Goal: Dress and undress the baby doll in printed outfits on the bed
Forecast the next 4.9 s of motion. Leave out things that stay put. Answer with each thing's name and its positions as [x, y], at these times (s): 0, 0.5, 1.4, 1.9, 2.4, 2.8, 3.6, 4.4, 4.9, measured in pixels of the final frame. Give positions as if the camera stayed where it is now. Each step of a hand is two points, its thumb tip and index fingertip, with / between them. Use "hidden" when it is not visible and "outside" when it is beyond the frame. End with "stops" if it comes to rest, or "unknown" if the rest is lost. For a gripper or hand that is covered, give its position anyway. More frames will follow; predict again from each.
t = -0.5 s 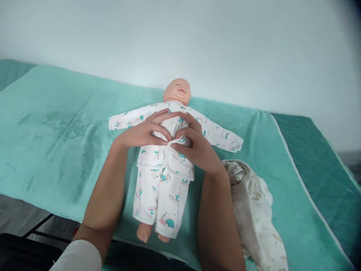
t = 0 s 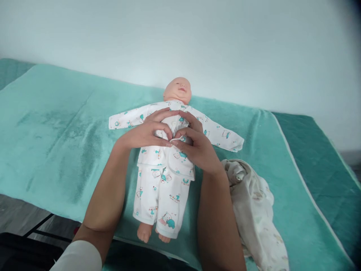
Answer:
white printed baby shirt: [170, 136] [171, 137] [171, 137] [170, 136] [171, 139] [166, 140] [141, 125] [148, 115] [201, 138]
left hand: [175, 147]/[171, 143] [174, 144]/[173, 144] [172, 144]/[173, 143] [176, 146]/[171, 144] [173, 133]/[164, 136] [165, 124]/[166, 122] [126, 117]/[127, 104] [143, 111]/[144, 109] [135, 110]/[140, 105]
right hand: [172, 140]/[175, 141] [174, 140]/[176, 140] [174, 143]/[177, 141] [172, 140]/[175, 141] [187, 124]/[190, 139] [193, 129]/[197, 123] [199, 130]/[203, 122] [195, 119]/[192, 111] [213, 124]/[214, 118]

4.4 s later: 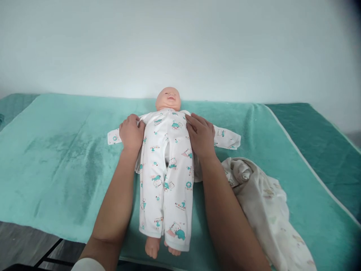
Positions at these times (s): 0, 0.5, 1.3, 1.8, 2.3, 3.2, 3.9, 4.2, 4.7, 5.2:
white printed baby shirt: [144, 126] [198, 142] [200, 145] [138, 145] [137, 151] [146, 151] [141, 150] [143, 151] [208, 152] [207, 156]
baby doll: [168, 151] [168, 151] [168, 151] [169, 150] [171, 152] [181, 154] [175, 153] [172, 150] stops
left hand: [139, 123]/[139, 121] [131, 123]/[136, 118] [133, 123]/[135, 119] [130, 123]/[133, 119] [130, 124]/[135, 121] [133, 130]/[132, 113] [128, 132]/[131, 117] [134, 130]/[139, 116] [194, 123]/[190, 123] [191, 133]/[194, 126]
right hand: [189, 124]/[184, 116] [207, 126]/[208, 120] [212, 138]/[217, 127] [149, 127]/[148, 124] [138, 130]/[138, 126] [149, 122]/[149, 117] [201, 133]/[197, 121] [198, 133]/[192, 118] [195, 129]/[191, 118] [194, 127]/[195, 118]

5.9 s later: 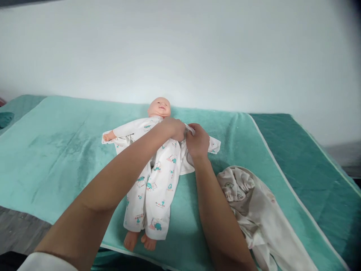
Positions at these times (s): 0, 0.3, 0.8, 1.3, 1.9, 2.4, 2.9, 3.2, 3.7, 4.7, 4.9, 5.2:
white printed baby shirt: [186, 154] [185, 156] [180, 153] [180, 153] [172, 156] stops
white printed baby pants: [152, 182] [152, 182] [152, 182] [152, 182] [143, 178] [142, 185] [145, 189] [146, 188] [145, 193] [146, 194] [145, 193] [141, 185]
baby doll: [156, 153] [157, 153] [143, 147] [147, 150] [146, 149] [146, 149] [146, 149] [146, 149] [146, 149] [141, 158] [142, 155] [142, 149]
left hand: [179, 139]/[179, 136] [182, 132]/[182, 130] [160, 118]/[167, 115] [165, 127]/[171, 126] [139, 131]/[135, 126] [146, 137]/[139, 138] [128, 146]/[122, 156] [130, 172]/[128, 158] [131, 173]/[126, 164] [141, 250]/[134, 201] [142, 223]/[134, 190] [135, 196]/[132, 170]
right hand: [190, 133]/[188, 126] [190, 132]/[187, 126] [199, 135]/[194, 129] [208, 133]/[211, 124] [150, 133]/[154, 123] [144, 136]/[151, 134] [159, 146]/[172, 155] [158, 174]/[166, 161] [157, 177]/[164, 168] [149, 224]/[162, 188] [149, 212]/[160, 183] [152, 191]/[156, 173]

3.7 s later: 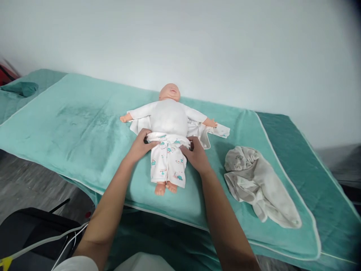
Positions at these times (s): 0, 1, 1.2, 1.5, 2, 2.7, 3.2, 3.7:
white printed baby pants: [169, 159] [167, 160] [167, 157] [166, 149] [164, 148] [164, 157] [163, 184] [155, 187]
left hand: [158, 142]/[153, 135] [162, 201]/[162, 162] [163, 184]/[161, 154] [159, 162]/[160, 138] [149, 160]/[147, 132] [161, 184]/[147, 153] [153, 189]/[151, 166] [153, 175]/[143, 174]
right hand: [180, 146]/[185, 142] [166, 186]/[183, 156] [169, 175]/[181, 153] [174, 159]/[178, 145] [174, 164]/[180, 144] [165, 182]/[180, 156] [186, 185]/[181, 166] [172, 177]/[182, 174]

